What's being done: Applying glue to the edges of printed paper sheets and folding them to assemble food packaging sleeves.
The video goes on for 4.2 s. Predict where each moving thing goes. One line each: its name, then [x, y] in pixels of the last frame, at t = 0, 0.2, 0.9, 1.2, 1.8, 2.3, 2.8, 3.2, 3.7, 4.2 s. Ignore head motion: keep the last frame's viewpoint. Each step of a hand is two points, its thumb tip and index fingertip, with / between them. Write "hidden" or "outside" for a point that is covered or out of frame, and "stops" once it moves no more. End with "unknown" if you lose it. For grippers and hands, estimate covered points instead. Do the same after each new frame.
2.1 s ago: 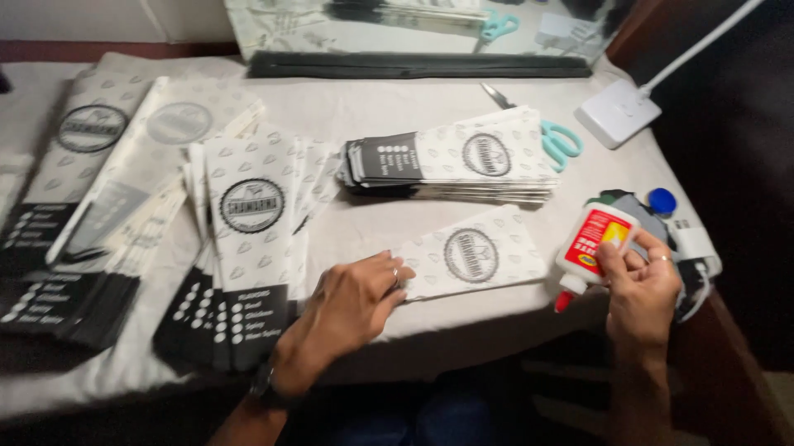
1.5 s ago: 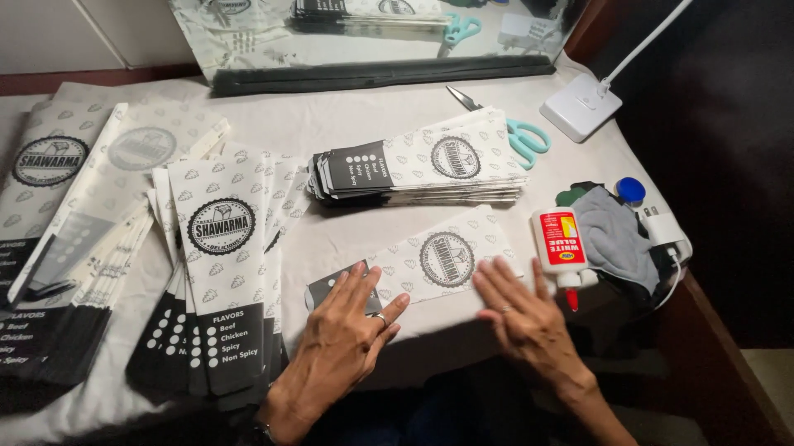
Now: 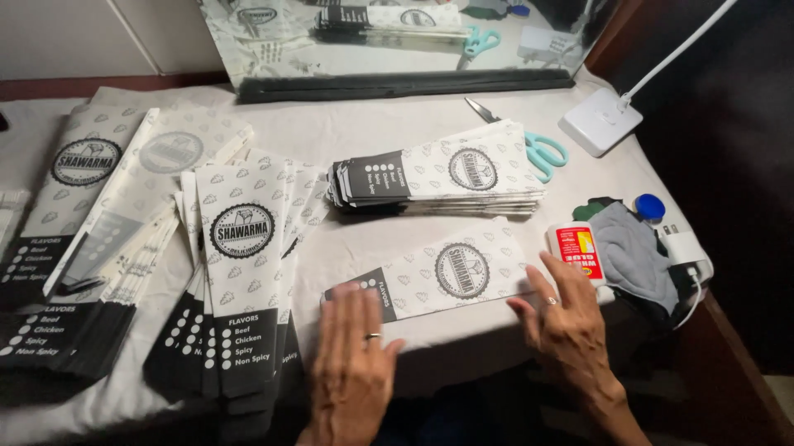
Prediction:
white glue bottle with red nozzle: [578, 258] [578, 258] [578, 258] [578, 258] [576, 253] [628, 277] [583, 282] [612, 275] [440, 303] [579, 262]
printed shawarma paper sleeve: [428, 279] [429, 279] [433, 296] [448, 169] [449, 184] stops
printed shawarma paper sleeve: [244, 269] [244, 269] [244, 269] [343, 273] [440, 267] [437, 267] [437, 265] [434, 263] [437, 260] [440, 271]
left hand: [406, 341]/[371, 292] [414, 293]/[400, 255] [429, 354]/[411, 315] [309, 305]/[297, 317] [391, 307]/[395, 277] [399, 307]/[400, 286] [390, 271]/[381, 275] [387, 271]/[378, 273] [386, 264]/[382, 275] [398, 317]/[408, 293]
right hand: [509, 300]/[530, 271] [434, 298]/[430, 254] [503, 229]/[508, 210] [483, 206]/[468, 183] [565, 266]/[599, 235] [629, 287]/[640, 271] [564, 295]/[598, 276] [602, 284]/[624, 271] [436, 318]/[450, 299] [590, 263]/[593, 258]

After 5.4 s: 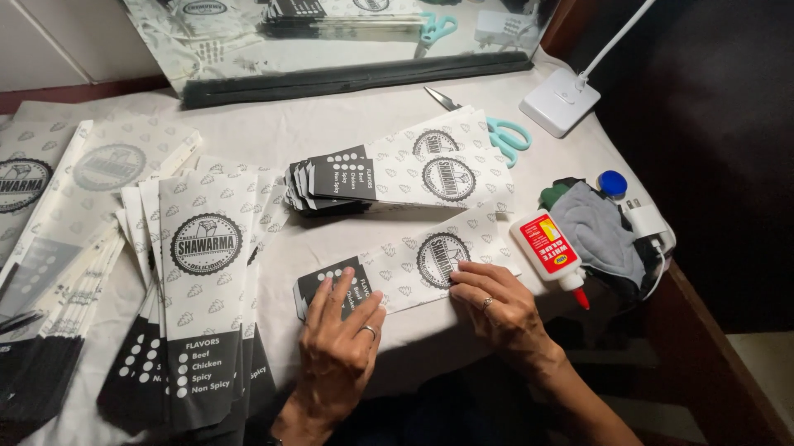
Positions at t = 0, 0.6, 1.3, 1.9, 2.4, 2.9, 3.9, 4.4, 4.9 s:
white glue bottle with red nozzle: [550, 250] [550, 250] [550, 250] [550, 250] [550, 250] [550, 250] [550, 250] [550, 250] [577, 254]
printed shawarma paper sleeve: [409, 269] [406, 270] [407, 269] [405, 273] [407, 273] [406, 277] [406, 270] [192, 277] [190, 296]
left hand: [381, 309]/[384, 308] [367, 321]/[382, 310] [363, 323]/[373, 308] [360, 316]/[374, 316] [334, 347]/[317, 334] [385, 302]/[367, 268] [385, 313]/[385, 303] [140, 337]/[100, 311] [325, 310]/[321, 294]
right hand: [459, 293]/[453, 292] [432, 339]/[429, 299] [481, 285]/[483, 273] [460, 294]/[461, 293] [498, 306]/[500, 274] [401, 285]/[393, 258] [509, 245]/[512, 214] [467, 284]/[464, 266] [573, 253]/[577, 238]

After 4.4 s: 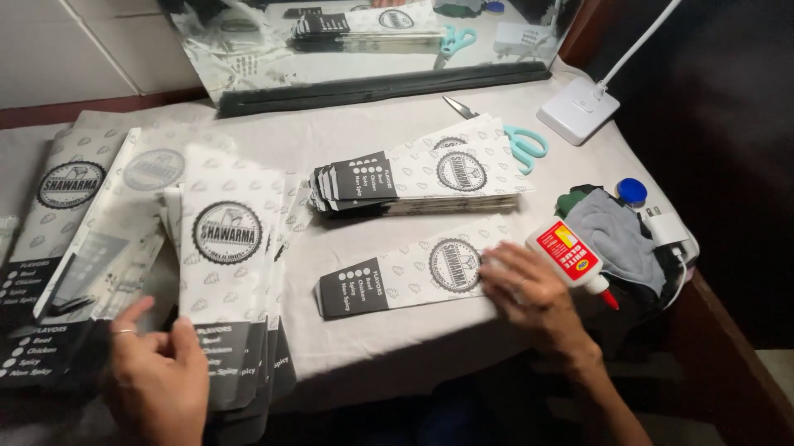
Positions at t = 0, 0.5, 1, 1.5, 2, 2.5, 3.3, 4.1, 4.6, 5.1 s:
white glue bottle with red nozzle: [569, 256] [593, 258] [575, 284] [565, 285] [597, 276] [470, 296] [567, 250] stops
printed shawarma paper sleeve: [226, 273] [224, 289] stops
printed shawarma paper sleeve: [419, 274] [420, 271] [418, 271] [419, 267] [417, 254] [416, 251] [420, 274] stops
left hand: [179, 325]/[146, 299] [346, 307]/[343, 292] [381, 305]/[381, 291] [375, 279]/[371, 277] [367, 263]/[363, 266] [364, 259]/[362, 262] [381, 318]/[381, 295] [372, 319]/[386, 303] [352, 349]/[352, 319] [423, 276]/[412, 248]
right hand: [483, 287]/[481, 269] [590, 258]/[595, 244] [568, 298]/[579, 286] [555, 298]/[579, 282] [587, 279]/[620, 270] [453, 306]/[477, 288] [566, 237]/[589, 223] [486, 295]/[486, 294] [506, 318]/[509, 280] [429, 282]/[423, 244]

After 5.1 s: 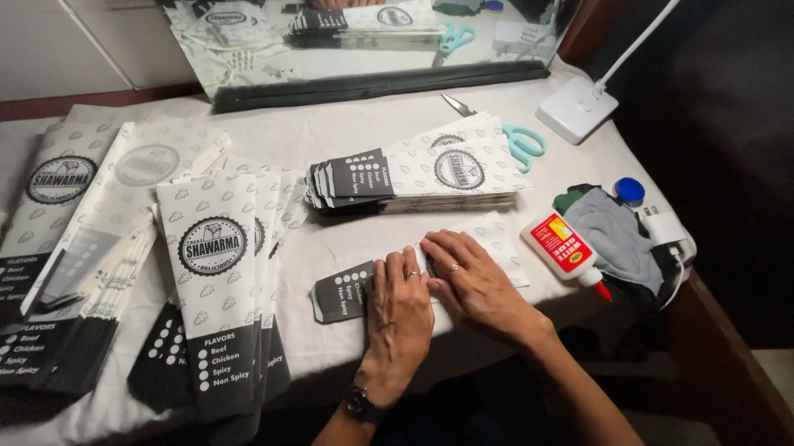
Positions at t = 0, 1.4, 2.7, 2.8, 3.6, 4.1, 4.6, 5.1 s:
white glue bottle with red nozzle: [564, 249] [564, 249] [578, 277] [561, 283] [475, 298] [468, 278] [566, 250] [566, 250]
printed shawarma paper sleeve: [218, 287] [363, 288] [425, 272] [426, 269] [419, 263] [416, 273] [424, 281] [424, 278]
printed shawarma paper sleeve: [422, 275] [447, 196] [420, 163] stops
left hand: [422, 275]/[411, 247] [329, 310]/[321, 306] [372, 284]/[371, 282] [371, 281]/[370, 281] [365, 271]/[368, 279] [376, 292]/[381, 288] [368, 324]/[369, 311] [365, 324]/[366, 314]
right hand: [428, 281]/[422, 243] [483, 213]/[477, 206] [569, 293]/[588, 271] [549, 298]/[571, 270] [469, 307]/[491, 295] [482, 282]/[498, 250] [531, 294]/[529, 278] [510, 298]/[507, 295]

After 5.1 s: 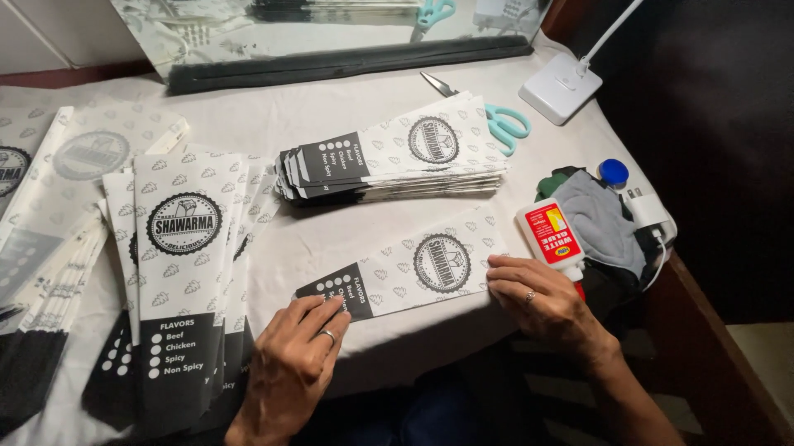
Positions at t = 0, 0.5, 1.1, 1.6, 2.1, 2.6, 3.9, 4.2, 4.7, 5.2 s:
white glue bottle with red nozzle: [553, 239] [553, 239] [553, 239] [553, 239] [553, 239] [553, 239] [553, 239] [551, 241] [543, 261] [572, 253]
printed shawarma paper sleeve: [404, 273] [405, 273] [407, 271] [405, 275] [400, 275] [402, 277] [392, 154] stops
printed shawarma paper sleeve: [182, 268] [182, 268] [182, 268] [182, 268] [182, 268] [182, 268] [412, 259] [405, 261] [411, 260] [401, 257]
left hand: [343, 323]/[344, 313] [337, 321]/[362, 314] [338, 331]/[359, 308] [348, 304]/[311, 277] [337, 314]/[294, 281] [331, 312]/[298, 275] [350, 307]/[357, 275] [373, 312]/[373, 276] [357, 271]/[349, 275] [351, 263]/[345, 269]
right hand: [494, 291]/[491, 287] [466, 293]/[458, 286] [443, 295]/[447, 217] [445, 298]/[454, 216] [414, 319]/[429, 225] [448, 357]/[460, 275] [502, 266]/[497, 252] [544, 257]/[565, 229] [524, 274]/[553, 248] [556, 264]/[587, 243]

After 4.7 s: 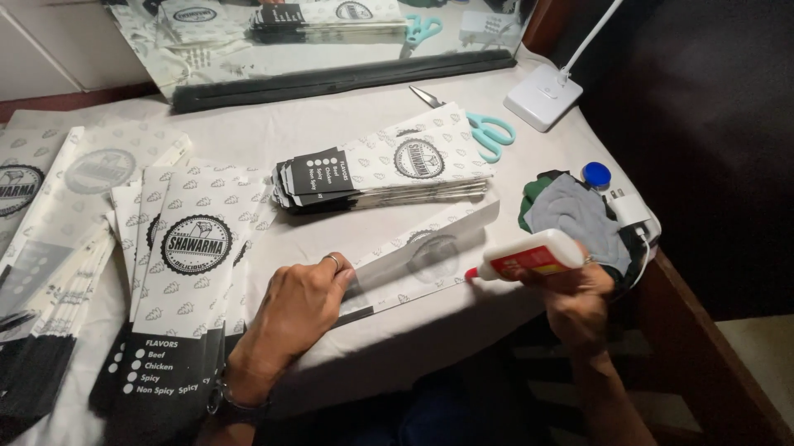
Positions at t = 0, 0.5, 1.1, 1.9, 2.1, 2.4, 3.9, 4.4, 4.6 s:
white glue bottle with red nozzle: [528, 259] [556, 251] [358, 303] [522, 239] stops
printed shawarma paper sleeve: [403, 263] [394, 260] [395, 251] [396, 264] [396, 263] [393, 264] [393, 269] [390, 277] [384, 301]
left hand: [352, 274]/[344, 278] [345, 267]/[340, 273] [341, 257]/[338, 265] [377, 303]/[374, 285] [375, 303]/[371, 285] [338, 315]/[319, 286] [328, 301]/[300, 277] [391, 344]/[362, 296] [368, 334]/[354, 345]
right hand: [513, 273]/[539, 247] [544, 262]/[572, 241] [363, 315]/[376, 296] [450, 288]/[444, 265] [438, 322]/[437, 272] [482, 291]/[489, 250] [430, 252]/[447, 202] [436, 250]/[455, 202] [462, 200]/[481, 199]

